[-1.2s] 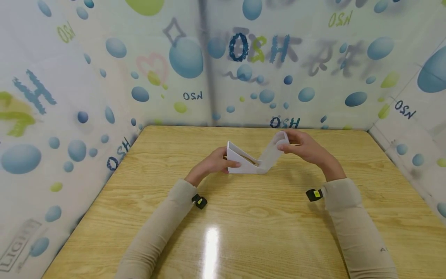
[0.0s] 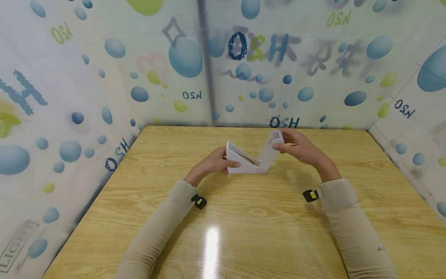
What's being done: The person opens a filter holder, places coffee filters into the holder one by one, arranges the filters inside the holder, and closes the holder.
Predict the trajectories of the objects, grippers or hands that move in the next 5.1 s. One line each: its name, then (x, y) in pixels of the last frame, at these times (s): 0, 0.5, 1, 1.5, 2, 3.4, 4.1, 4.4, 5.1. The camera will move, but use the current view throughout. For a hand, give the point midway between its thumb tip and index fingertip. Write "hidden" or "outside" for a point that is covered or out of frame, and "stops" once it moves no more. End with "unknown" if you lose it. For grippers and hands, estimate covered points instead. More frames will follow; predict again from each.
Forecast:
right hand: (270, 140) (267, 139) (265, 141) (264, 141) (263, 142) (261, 145) (261, 145) stops

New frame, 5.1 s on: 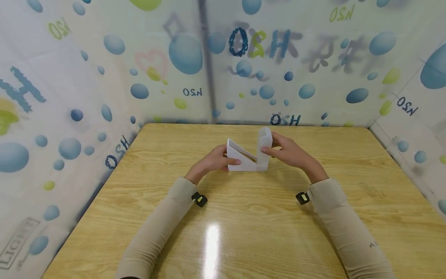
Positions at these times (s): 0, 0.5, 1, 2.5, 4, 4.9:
translucent filter holder lid: (264, 147) (264, 147) (262, 147) (258, 147) (255, 147) hidden
right hand: (258, 144) (257, 146) (256, 147) (253, 153) (252, 154) unknown

